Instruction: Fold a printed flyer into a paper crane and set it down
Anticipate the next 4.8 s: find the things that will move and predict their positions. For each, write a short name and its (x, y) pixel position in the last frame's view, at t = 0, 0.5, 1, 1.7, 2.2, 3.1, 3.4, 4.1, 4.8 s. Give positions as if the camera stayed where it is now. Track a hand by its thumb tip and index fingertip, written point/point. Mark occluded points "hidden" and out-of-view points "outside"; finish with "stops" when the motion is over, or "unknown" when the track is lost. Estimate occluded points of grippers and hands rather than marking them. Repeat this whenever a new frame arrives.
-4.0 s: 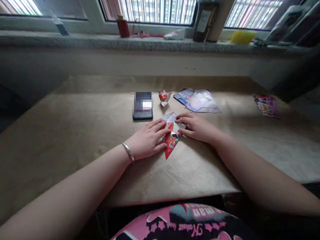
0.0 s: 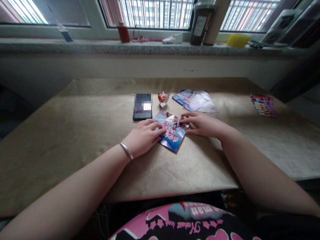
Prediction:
left hand: (162, 137)/(167, 131) (166, 143)/(175, 138) (171, 142)/(176, 131) (172, 142)/(177, 133) (172, 144)/(176, 135) (174, 143)/(176, 131) (174, 143)/(175, 129) (173, 146)/(172, 127) (175, 146)/(173, 112)
right hand: (185, 132)/(179, 123) (185, 132)/(179, 125) (185, 131)/(179, 129) (183, 130)/(179, 131) (180, 127)/(179, 130) (181, 123)/(180, 125) (180, 121)/(180, 122) (179, 120)/(184, 115) (180, 126)/(185, 123)

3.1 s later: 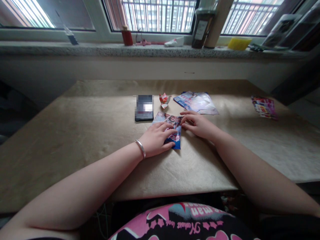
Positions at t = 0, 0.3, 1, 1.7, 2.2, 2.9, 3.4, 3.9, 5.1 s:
colorful printed flyer being folded: (172, 129) (172, 129) (173, 129) (173, 130) (173, 131) (174, 127) (173, 125) (170, 123) (170, 116)
left hand: (175, 144)/(178, 132) (175, 144)/(176, 130) (174, 146)/(173, 128) (176, 147)/(174, 114) (177, 149)/(173, 114) (177, 143)/(173, 112) (174, 137)/(171, 109) (170, 132)/(168, 115) (170, 125)/(172, 124)
right hand: (182, 125)/(181, 126) (181, 123)/(181, 123) (180, 122)/(185, 116) (181, 127)/(186, 125) (180, 130)/(183, 131) (179, 124)/(180, 123) (178, 125)/(183, 124) (179, 124)/(178, 124) (181, 125)/(180, 126)

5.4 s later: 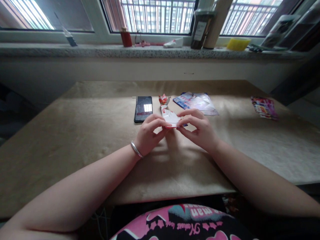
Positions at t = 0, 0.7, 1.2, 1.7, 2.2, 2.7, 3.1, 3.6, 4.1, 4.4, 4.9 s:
colorful printed flyer being folded: (171, 119) (175, 117) (176, 118) (175, 123) (173, 127) stops
left hand: (169, 128)/(171, 127) (170, 127)/(170, 127) (167, 126)/(167, 126) (167, 126)/(165, 126) (171, 128)/(171, 129) (171, 131)/(171, 132) (171, 132)/(170, 133) (171, 132)/(169, 136) (169, 131)/(168, 133) stops
right hand: (179, 128)/(179, 128) (181, 126)/(180, 127) (183, 124)/(182, 126) (185, 122)/(184, 123) (179, 128)/(178, 129) (178, 131)/(175, 131) (175, 131)/(174, 132) (176, 133)/(174, 133) (179, 130)/(178, 132) (180, 129)/(179, 130) (182, 128)/(181, 130)

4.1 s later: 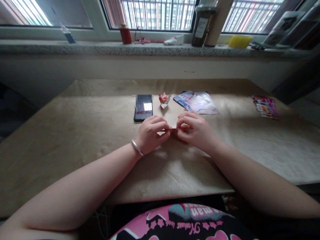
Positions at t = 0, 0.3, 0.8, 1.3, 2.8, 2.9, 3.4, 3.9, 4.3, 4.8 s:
colorful printed flyer being folded: (174, 129) (174, 128) (175, 128) (175, 121) (174, 122) (174, 121) (172, 121) (171, 128) (171, 128) (171, 125)
left hand: (170, 130)/(169, 132) (169, 129)/(168, 132) (169, 129)/(168, 131) (166, 125)/(167, 124) (165, 126)/(169, 125) (166, 127)/(171, 126) (164, 123)/(167, 123) (162, 123)/(162, 119) (166, 128)/(169, 119) (170, 134)/(169, 126)
right hand: (180, 130)/(179, 131) (181, 129)/(180, 130) (182, 128)/(181, 129) (185, 124)/(184, 127) (183, 121)/(181, 122) (182, 123)/(180, 124) (180, 130)/(180, 132) (180, 135)/(180, 137) (181, 136)/(181, 137) (184, 135)/(184, 136)

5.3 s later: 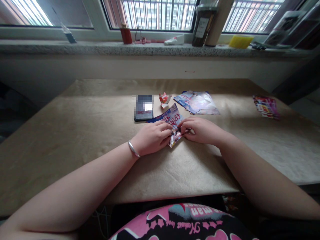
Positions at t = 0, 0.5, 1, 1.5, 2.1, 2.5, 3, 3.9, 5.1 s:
left hand: (171, 139)/(172, 137) (173, 142)/(177, 135) (175, 142)/(178, 132) (174, 144)/(178, 134) (176, 148)/(177, 134) (175, 147)/(177, 134) (177, 148)/(180, 133) (175, 144)/(177, 131) (174, 147)/(173, 116)
right hand: (186, 134)/(183, 135) (183, 131)/(182, 133) (183, 130)/(182, 131) (184, 127)/(183, 128) (181, 125)/(180, 126) (181, 123)/(182, 124) (184, 121)/(182, 121) (181, 120)/(183, 119) (180, 126)/(184, 126)

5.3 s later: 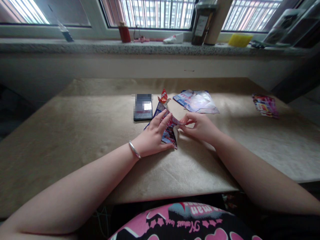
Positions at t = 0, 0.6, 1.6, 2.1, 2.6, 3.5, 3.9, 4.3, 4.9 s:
colorful printed flyer being folded: (169, 127) (168, 131) (174, 127) (174, 132) (175, 128) (172, 127) (172, 126) (172, 126) (172, 123)
left hand: (173, 147)/(173, 113) (174, 150)/(174, 112) (170, 137)/(176, 119) (174, 141)/(174, 115) (168, 135)/(179, 116) (169, 131)/(174, 120) (168, 128)/(172, 124) (171, 129)/(173, 123) (172, 126)/(173, 125)
right hand: (179, 127)/(183, 127) (179, 131)/(182, 132) (186, 125)/(189, 124) (183, 129)/(185, 129) (180, 126)/(183, 124) (178, 128)/(177, 129) (179, 131)/(177, 127) (176, 128)/(176, 126) (177, 127)/(177, 125)

